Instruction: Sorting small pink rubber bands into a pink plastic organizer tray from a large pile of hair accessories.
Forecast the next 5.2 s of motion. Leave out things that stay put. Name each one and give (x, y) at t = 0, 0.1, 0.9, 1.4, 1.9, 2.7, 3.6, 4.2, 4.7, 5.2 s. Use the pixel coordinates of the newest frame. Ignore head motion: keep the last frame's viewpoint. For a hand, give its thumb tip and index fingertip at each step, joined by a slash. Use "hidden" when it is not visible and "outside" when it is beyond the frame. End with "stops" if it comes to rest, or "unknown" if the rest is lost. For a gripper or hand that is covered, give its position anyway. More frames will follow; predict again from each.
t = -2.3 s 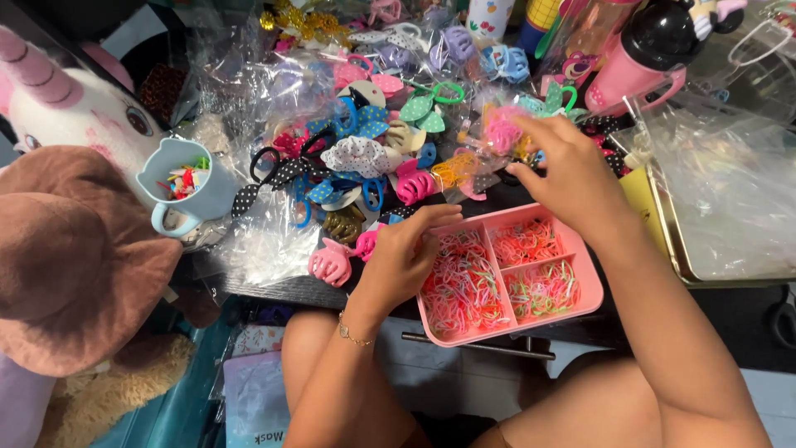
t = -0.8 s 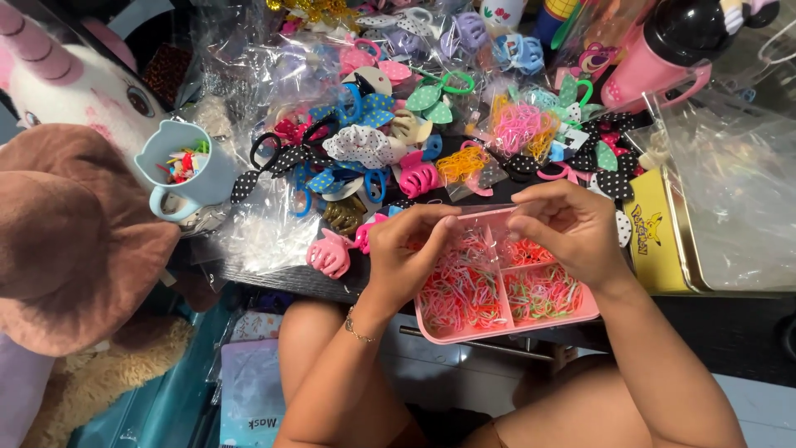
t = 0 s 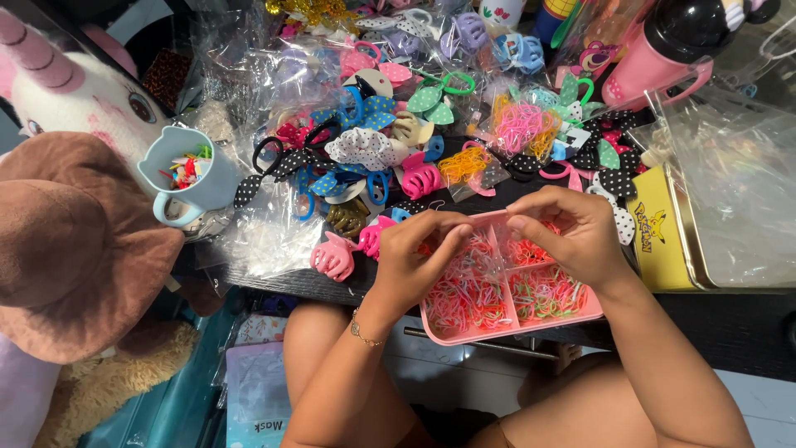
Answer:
left hand: (468, 225)/(472, 221) (470, 227)/(475, 220) (461, 233)/(464, 226) (479, 240)/(474, 209) (471, 237)/(476, 231) (476, 248)/(483, 253) (482, 252)/(485, 262) (474, 243)/(480, 247) (483, 252)/(479, 266) (486, 261)/(488, 267)
right hand: (511, 221)/(511, 208) (509, 221)/(509, 210) (508, 237)/(507, 217) (501, 238)/(504, 225) (499, 242)/(500, 227) (497, 240)/(495, 243) (492, 253)/(494, 248) (491, 243)/(492, 246) (507, 221)/(506, 230) (490, 231)/(491, 230)

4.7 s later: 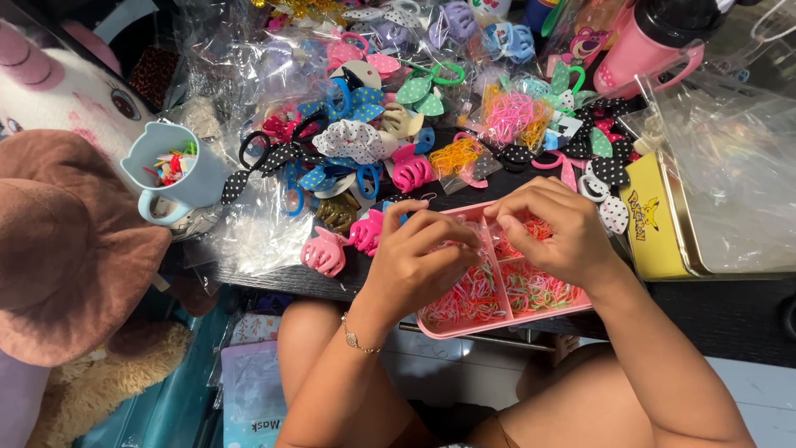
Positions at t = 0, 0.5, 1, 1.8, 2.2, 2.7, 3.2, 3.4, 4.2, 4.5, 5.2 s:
small clear plastic bag: (480, 229) (474, 229) (476, 221) (472, 225) (472, 222) (477, 223) (493, 204) (495, 202) (485, 194) (480, 202) (480, 211)
left hand: (476, 247)/(473, 262) (479, 256)/(481, 262) (469, 237)/(475, 240) (484, 260)/(479, 265) (477, 251)/(490, 242) (461, 234)/(466, 235) (440, 218)/(453, 179) (457, 225)/(445, 178) (443, 210)/(446, 204) (444, 211)/(444, 207) (457, 223)/(469, 213)
right hand: (500, 215)/(500, 224) (484, 225)/(485, 224) (492, 211)/(494, 219) (489, 215)/(491, 203) (494, 206)/(489, 201) (494, 208)/(494, 206) (543, 168)/(538, 176) (543, 174)/(539, 181) (504, 209)/(516, 182) (509, 198)/(509, 200) (508, 253)/(478, 213)

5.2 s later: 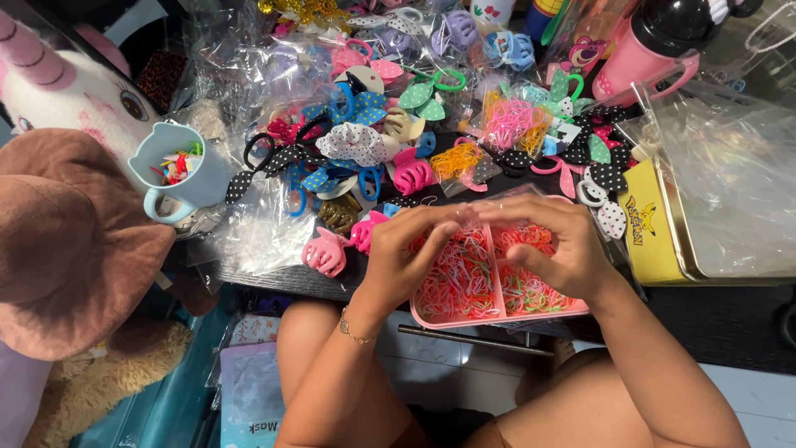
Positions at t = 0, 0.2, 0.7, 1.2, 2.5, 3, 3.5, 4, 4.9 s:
small clear plastic bag: (479, 212) (479, 212) (476, 233) (474, 235) (466, 233) (464, 215) (408, 189) (414, 209) (432, 225)
left hand: (457, 223)/(469, 214) (451, 223)/(469, 204) (456, 239)/(480, 209) (452, 229)/(460, 223) (457, 229)/(456, 225) (464, 244)/(448, 177) (446, 209)/(427, 187) (451, 210)/(438, 195) (472, 232)/(458, 219)
right hand: (505, 252)/(477, 213) (514, 263)/(478, 219) (566, 306)/(463, 236) (569, 312)/(458, 236) (484, 251)/(472, 234) (498, 228)/(491, 232) (460, 260)/(458, 241) (467, 252)/(462, 242) (498, 268)/(500, 256)

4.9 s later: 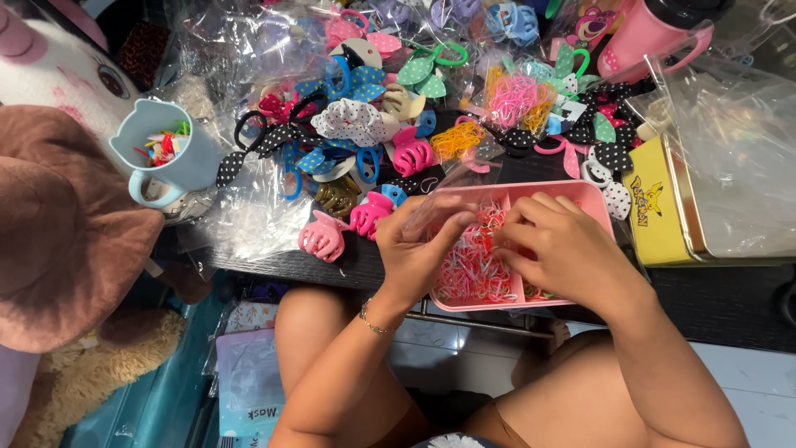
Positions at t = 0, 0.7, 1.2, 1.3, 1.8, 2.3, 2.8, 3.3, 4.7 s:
small clear plastic bag: (438, 209) (442, 190) (451, 197) (452, 197) (470, 219) (475, 224) (475, 215) (470, 228) (463, 209)
left hand: (480, 215)/(466, 202) (464, 203)/(451, 187) (470, 202)/(450, 174) (472, 203)/(451, 174) (478, 220)/(474, 187) (480, 222)/(473, 201) (475, 222)/(473, 193) (471, 223)/(476, 207) (463, 213)/(462, 190)
right hand: (503, 253)/(505, 241) (495, 256)/(499, 243) (516, 221)/(506, 213) (521, 224)/(514, 213) (531, 216)/(526, 217) (526, 224)/(511, 209) (508, 227)/(507, 223) (498, 271)/(499, 264) (512, 236)/(504, 227)

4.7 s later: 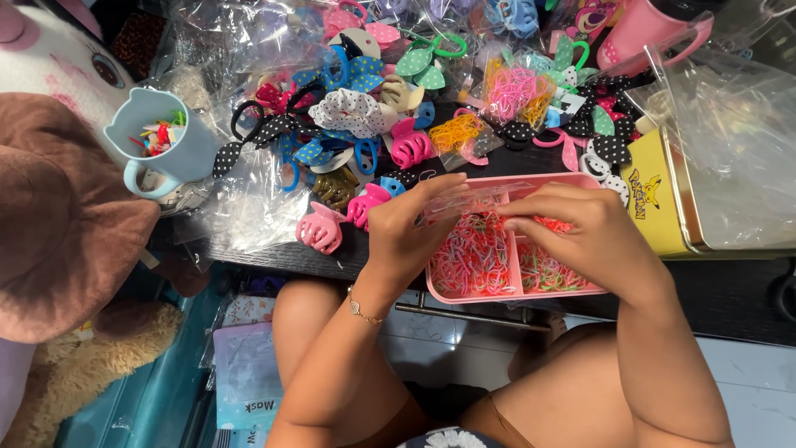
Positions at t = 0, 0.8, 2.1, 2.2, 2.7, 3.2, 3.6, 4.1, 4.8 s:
small clear plastic bag: (460, 199) (470, 212) (459, 191) (470, 191) (471, 216) (432, 185) (436, 185) (469, 208) (468, 207)
left hand: (460, 204)/(459, 180) (460, 206)/(465, 190) (461, 201)/(454, 184) (460, 204)/(461, 191) (447, 208)/(466, 196) (455, 193)/(439, 174) (461, 197)/(448, 193) (455, 207)/(463, 193) (463, 209)/(462, 199)
right hand: (508, 226)/(501, 217) (529, 212)/(511, 204) (513, 235)/(505, 238) (514, 251)/(512, 248) (518, 216)/(507, 213) (475, 240)/(470, 228) (485, 233)/(479, 234) (518, 224)/(511, 216) (516, 212)/(503, 208)

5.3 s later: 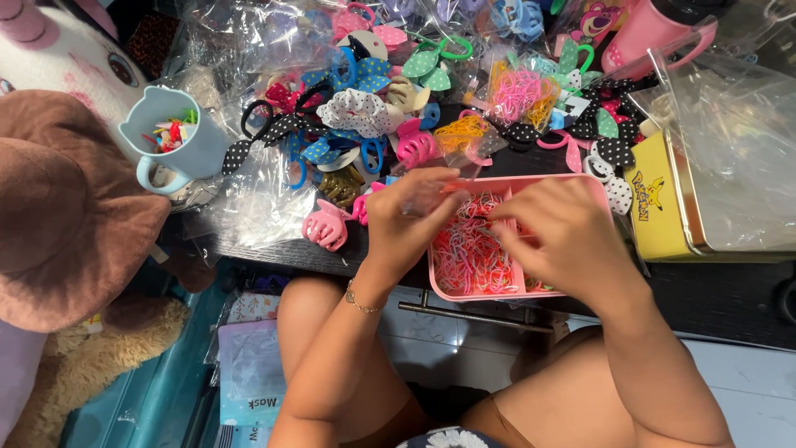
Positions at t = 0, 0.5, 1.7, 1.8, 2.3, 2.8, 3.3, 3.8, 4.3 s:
small clear plastic bag: (442, 184) (442, 186) (479, 212) (479, 215) (439, 181) (438, 184) (441, 187) (442, 190) (465, 196)
left hand: (465, 196)/(455, 175) (468, 196)/(464, 178) (463, 199)/(470, 202) (472, 207)/(477, 203) (461, 189)/(452, 172) (463, 187)/(451, 177) (463, 191)/(456, 175) (464, 195)/(457, 176) (462, 198)/(461, 185)
right hand: (494, 225)/(496, 222) (488, 230)/(483, 228) (525, 205)/(527, 206) (514, 209)/(512, 206) (473, 237)/(471, 233) (476, 241)/(469, 240) (498, 240)/(490, 230) (502, 228)/(489, 221) (514, 223)/(513, 216)

